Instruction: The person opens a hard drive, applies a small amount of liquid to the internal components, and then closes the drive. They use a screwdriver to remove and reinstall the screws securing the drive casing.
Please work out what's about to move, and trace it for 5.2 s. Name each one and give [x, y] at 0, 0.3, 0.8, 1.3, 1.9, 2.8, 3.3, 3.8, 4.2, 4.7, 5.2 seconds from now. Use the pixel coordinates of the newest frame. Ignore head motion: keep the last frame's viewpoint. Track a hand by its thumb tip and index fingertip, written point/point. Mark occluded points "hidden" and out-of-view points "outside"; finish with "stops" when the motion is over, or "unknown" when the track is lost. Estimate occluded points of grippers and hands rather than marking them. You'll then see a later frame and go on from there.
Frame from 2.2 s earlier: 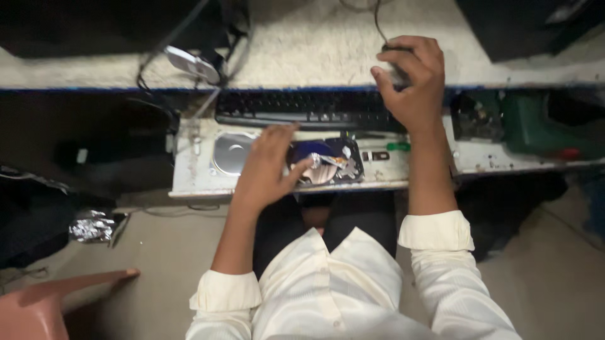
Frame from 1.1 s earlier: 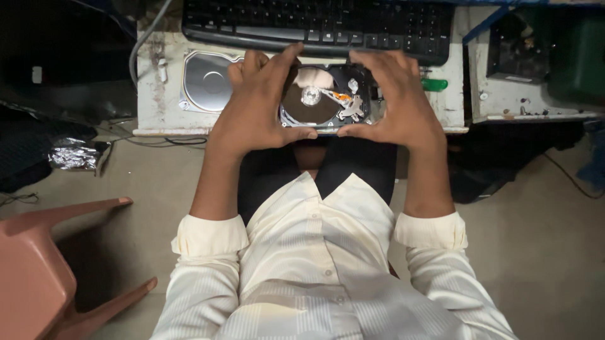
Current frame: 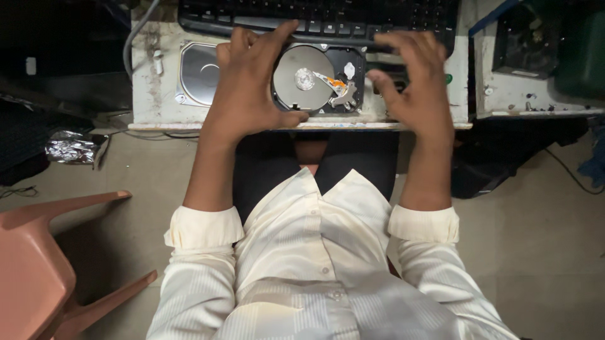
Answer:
open hard drive body with platter: [318, 80] [322, 78] [322, 81] [319, 86] [316, 83] [306, 86] [307, 88] stops
green-handled screwdriver: [447, 78] [406, 69] [411, 73] [430, 72] [436, 80] stops
small metal magnet bracket: [381, 88] [387, 79] [397, 84] [419, 87] [409, 101] stops
left hand: [299, 123]/[293, 22] [301, 122]/[298, 24] [302, 124]/[300, 32] [301, 131]/[299, 36] [300, 130]/[298, 44] [293, 132]/[287, 45] [294, 133]/[287, 45] [295, 130]/[293, 47] [293, 134]/[290, 45] [294, 135]/[291, 46] [295, 136]/[289, 42]
right hand: [363, 81]/[377, 43] [385, 80]/[386, 63] [400, 80]/[397, 66] [430, 83]/[425, 70] [360, 98]/[342, 85] [319, 105]/[293, 95] [323, 101]/[301, 94] [327, 105]/[301, 89] [332, 94]/[298, 87] [332, 95]/[301, 90] [356, 87]/[334, 78]

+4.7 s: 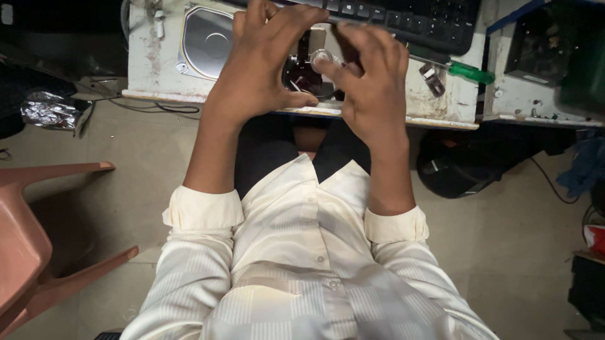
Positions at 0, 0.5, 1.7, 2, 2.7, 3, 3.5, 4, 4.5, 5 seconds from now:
left hand: [309, 108]/[322, 15] [310, 109]/[320, 11] [309, 108]/[318, 8] [309, 109]/[319, 9] [310, 109]/[320, 32] stops
right hand: [352, 71]/[323, 63] [377, 65]/[358, 54] [351, 81]/[334, 69] [344, 85]/[326, 73] [346, 83]/[326, 66] [384, 76]/[362, 65] [364, 79]/[342, 71] [364, 72]/[347, 65] [368, 74]/[350, 63] [359, 77]/[350, 64]

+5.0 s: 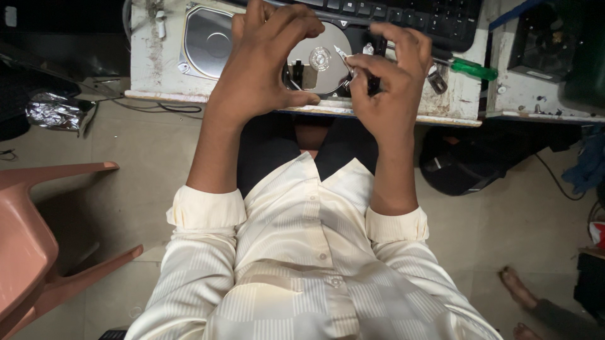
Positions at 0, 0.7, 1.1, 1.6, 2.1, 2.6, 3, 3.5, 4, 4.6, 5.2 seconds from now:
left hand: [312, 107]/[318, 31] [312, 106]/[316, 32] [312, 108]/[316, 31] [312, 109]/[315, 37] [312, 111]/[316, 39] [312, 111]/[313, 52] [312, 112]/[312, 52] [312, 111]/[314, 52] [314, 110]/[317, 50] [314, 107]/[323, 50] [312, 111]/[325, 65]
right hand: [359, 75]/[350, 63] [355, 74]/[351, 61] [355, 73]/[358, 55] [353, 74]/[358, 55] [353, 79]/[360, 48] [351, 77]/[358, 61] [351, 75]/[361, 57] [352, 75]/[364, 61] [354, 71]/[368, 59] [390, 48]/[391, 40] [390, 50]/[389, 44]

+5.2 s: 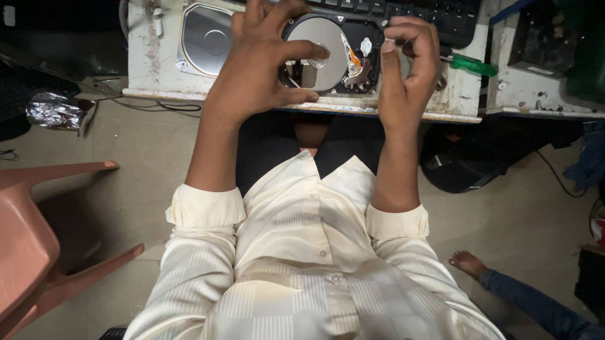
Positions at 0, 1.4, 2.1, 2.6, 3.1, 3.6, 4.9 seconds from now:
silver hard drive cover: [218, 41] [218, 41] [226, 41] [218, 43] [214, 41] [265, 14] [332, 33]
left hand: [310, 104]/[323, 57] [311, 102]/[314, 19] [228, 81]/[218, 14] [220, 90]/outside [225, 52]/[213, 1] [223, 3]/outside [279, 37]/[272, 56]
right hand: [388, 43]/[386, 36] [385, 42]/[383, 35] [376, 38]/[376, 35] [371, 45]/[373, 37] [373, 46]/[376, 39] [369, 40]/[387, 32] [374, 46]/[392, 11]

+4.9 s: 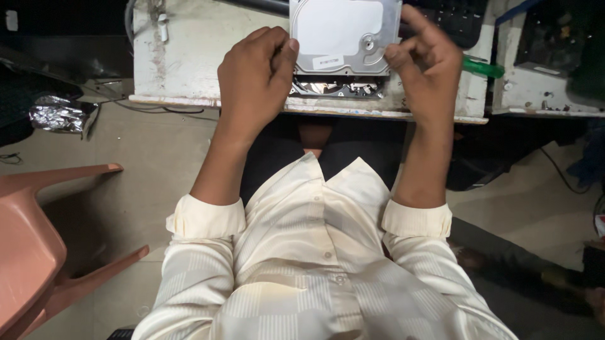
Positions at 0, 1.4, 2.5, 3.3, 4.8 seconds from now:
open hard drive body with platter: [338, 85] [338, 85] [338, 85] [350, 39] [353, 25]
silver hard drive cover: [344, 34] [345, 26] [347, 39] [351, 32] [354, 17]
left hand: [292, 40]/[285, 57] [288, 20]/[284, 43] [305, 41]/[294, 51] [293, 59]/[307, 30] [290, 34]/outside
right hand: [384, 46]/[402, 10] [398, 21]/outside [392, 44]/[396, 18] [400, 42]/[400, 28] [374, 58]/[394, 26]

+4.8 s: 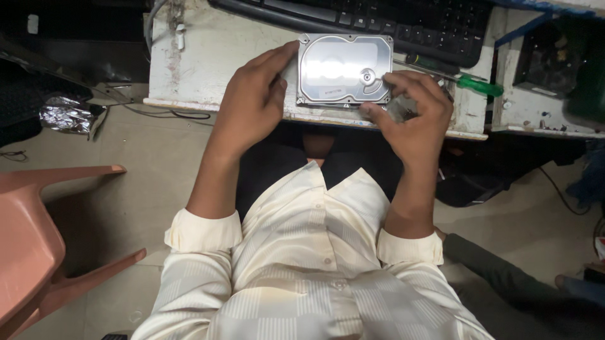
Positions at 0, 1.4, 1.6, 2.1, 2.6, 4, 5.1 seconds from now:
open hard drive body with platter: [345, 75] [335, 92] [338, 88] [342, 80] [354, 84] [307, 44] outside
silver hard drive cover: [345, 70] [339, 79] [339, 77] [341, 75] [344, 76] [330, 69] [336, 44]
left hand: [280, 84]/[295, 41] [290, 103]/[296, 67] [300, 105]/[297, 63] [307, 112]/[298, 61] [308, 111]/[301, 61] [267, 78]/[273, 22] [292, 66]/outside
right hand: [366, 106]/[386, 78] [364, 109]/[378, 92] [357, 112]/[379, 81] [345, 119]/[351, 33] [348, 119]/[355, 46] [336, 113]/[347, 49] [346, 83]/[358, 30]

